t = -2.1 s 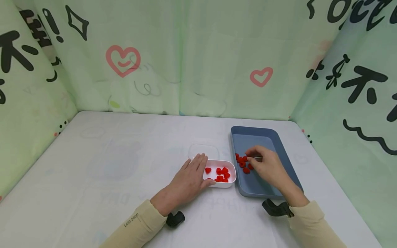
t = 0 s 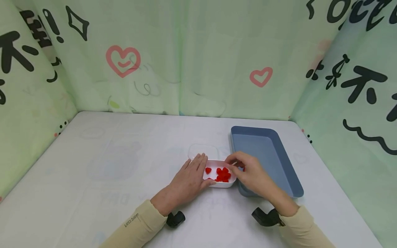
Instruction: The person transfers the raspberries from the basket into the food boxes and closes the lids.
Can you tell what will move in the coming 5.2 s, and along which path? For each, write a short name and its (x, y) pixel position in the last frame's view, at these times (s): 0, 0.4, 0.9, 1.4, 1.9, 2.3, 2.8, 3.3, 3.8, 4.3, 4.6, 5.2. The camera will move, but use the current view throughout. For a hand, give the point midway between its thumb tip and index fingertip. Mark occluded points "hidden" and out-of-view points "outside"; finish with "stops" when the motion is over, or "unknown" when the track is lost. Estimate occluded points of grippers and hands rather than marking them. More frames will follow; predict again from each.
small metal tweezers: (234, 165) (244, 160) (252, 160) (254, 165) (255, 165) (256, 165) (255, 166) (256, 166) (256, 164) (249, 161) (241, 161) (230, 166)
red raspberry: (251, 166) (251, 166) (251, 166) (251, 166) (251, 166) (252, 167) (251, 167) (251, 167) (250, 165) (242, 163) (234, 163) (224, 166)
right hand: (231, 165) (240, 160) (249, 158) (251, 163) (253, 165) (255, 166) (254, 166) (254, 166) (253, 162) (244, 160) (238, 161) (227, 165)

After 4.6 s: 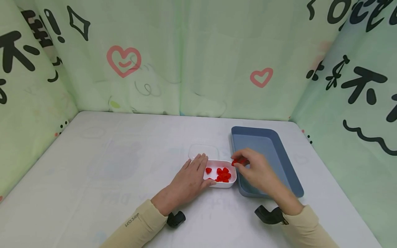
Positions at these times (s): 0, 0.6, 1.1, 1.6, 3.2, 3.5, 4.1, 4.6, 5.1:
small metal tweezers: (241, 161) (231, 166) (229, 166) (235, 164) (251, 169) (250, 169) (249, 169) (250, 169) (250, 165)
red raspberry: (234, 163) (224, 166) (214, 173) stops
right hand: (238, 161) (228, 165) (227, 166) (233, 163) (248, 168) (247, 168) (247, 169) (247, 168) (245, 164)

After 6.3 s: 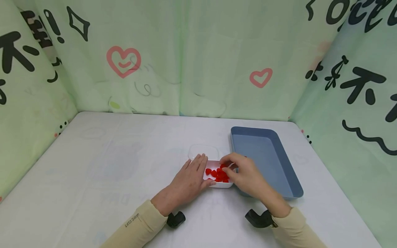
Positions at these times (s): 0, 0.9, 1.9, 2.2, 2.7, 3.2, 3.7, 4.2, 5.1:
small metal tweezers: (230, 166) (228, 166) (247, 159) (250, 160) (250, 163) (249, 164) (249, 165) (249, 164) (249, 161)
red raspberry: (223, 167) (208, 169) stops
right hand: (226, 166) (225, 166) (243, 158) (246, 159) (246, 161) (246, 162) (247, 164) (246, 163) (244, 160)

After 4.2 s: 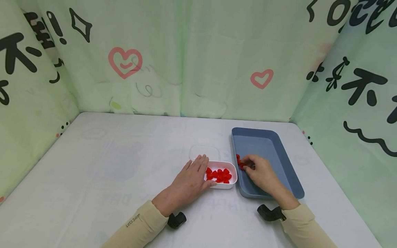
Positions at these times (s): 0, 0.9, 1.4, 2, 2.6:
small metal tweezers: (250, 165) (250, 162) (238, 162) (229, 166) (236, 163)
red raspberry: (243, 167) (242, 164) (230, 164) (217, 170) (217, 170)
right hand: (247, 164) (245, 160) (234, 162) (226, 167) (232, 162)

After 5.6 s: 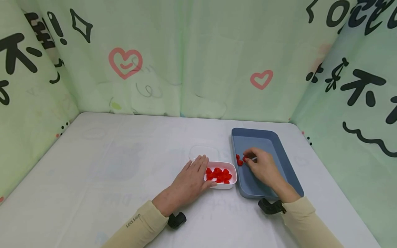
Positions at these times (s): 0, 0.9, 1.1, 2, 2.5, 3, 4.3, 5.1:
small metal tweezers: (252, 158) (244, 159) (240, 161) (234, 163) (243, 158) (248, 158) (246, 160) (246, 160)
red raspberry: (245, 159) (236, 159) (232, 161) (223, 173) stops
right hand: (249, 156) (239, 159) (235, 160) (231, 164) (240, 158) (245, 157) stops

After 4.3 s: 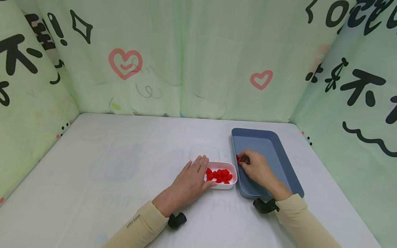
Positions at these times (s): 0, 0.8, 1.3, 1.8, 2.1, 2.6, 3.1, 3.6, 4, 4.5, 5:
small metal tweezers: (246, 161) (246, 160) (248, 160) (247, 158) (243, 159) (232, 165) (227, 169) (230, 165) (239, 158) (246, 158) (244, 156)
red raspberry: (240, 163) (240, 162) (241, 160) (239, 158) (235, 160) (225, 166) (220, 172) (216, 174) stops
right hand: (244, 160) (245, 160) (246, 160) (244, 157) (239, 159) (229, 165) (224, 169) (227, 166) (235, 159) (243, 156) (245, 156)

